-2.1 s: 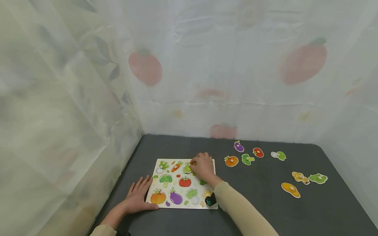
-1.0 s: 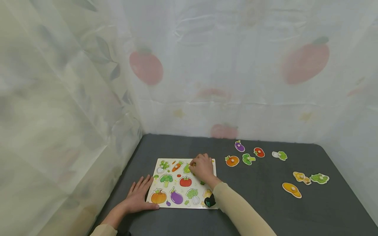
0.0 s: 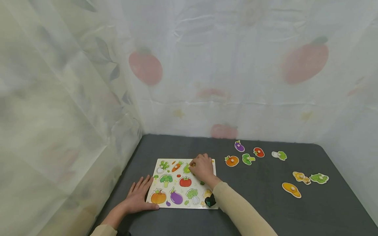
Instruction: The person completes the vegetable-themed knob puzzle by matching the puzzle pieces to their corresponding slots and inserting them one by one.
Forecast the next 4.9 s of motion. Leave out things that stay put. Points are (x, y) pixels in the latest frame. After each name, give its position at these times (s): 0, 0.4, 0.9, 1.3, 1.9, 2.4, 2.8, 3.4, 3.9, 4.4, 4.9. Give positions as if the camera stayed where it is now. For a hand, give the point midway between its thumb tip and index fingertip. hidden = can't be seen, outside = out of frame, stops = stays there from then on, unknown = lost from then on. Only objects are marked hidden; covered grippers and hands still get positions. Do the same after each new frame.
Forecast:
right hand: (185, 167) (188, 157) (195, 158) (207, 159) (246, 161) (270, 168) (283, 180) (289, 189) stops

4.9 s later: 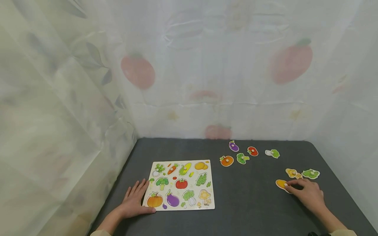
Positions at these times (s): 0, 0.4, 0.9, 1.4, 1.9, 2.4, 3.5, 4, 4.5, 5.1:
golden potato puzzle piece: (285, 186) (284, 186) (284, 186) (284, 186) (265, 174) (231, 166) (202, 166) stops
right hand: (284, 186) (283, 186) (283, 186) (283, 186) (262, 176) (229, 167) (199, 166) stops

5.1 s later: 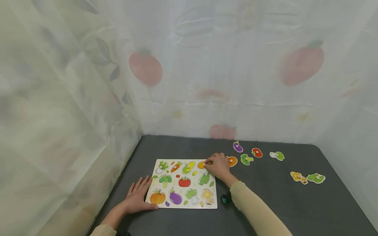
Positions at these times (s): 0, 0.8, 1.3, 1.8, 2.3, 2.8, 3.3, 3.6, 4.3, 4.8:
right hand: (200, 165) (206, 162) (233, 155) (244, 159) (243, 159) (243, 159) (244, 160) stops

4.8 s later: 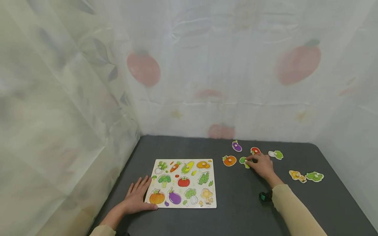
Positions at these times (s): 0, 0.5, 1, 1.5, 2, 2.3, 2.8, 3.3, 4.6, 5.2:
green broccoli puzzle piece: (245, 161) (245, 161) (238, 158) (214, 162) (190, 170) (182, 173) (172, 179) (167, 180) (163, 179) (163, 180)
right hand: (243, 162) (243, 162) (236, 159) (210, 163) (187, 171) (179, 174) (169, 179) (164, 181) (159, 180) (159, 180)

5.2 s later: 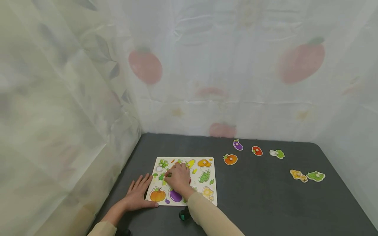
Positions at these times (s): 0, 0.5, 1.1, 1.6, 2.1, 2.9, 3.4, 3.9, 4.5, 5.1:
right hand: (160, 178) (166, 172) (194, 163) (227, 156) (256, 151) (256, 151) (256, 152) (255, 154) (253, 155) (252, 155)

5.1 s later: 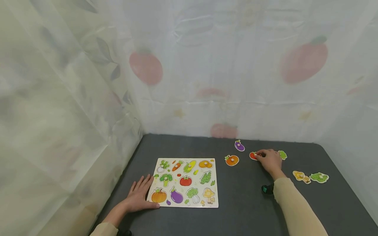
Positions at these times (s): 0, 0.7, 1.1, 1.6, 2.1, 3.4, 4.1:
red tomato puzzle piece: (255, 155) (255, 156) (253, 153) (232, 155) (208, 168) (185, 181) (185, 181)
right hand: (254, 156) (254, 156) (252, 154) (230, 156) (204, 169) (182, 181) (180, 181)

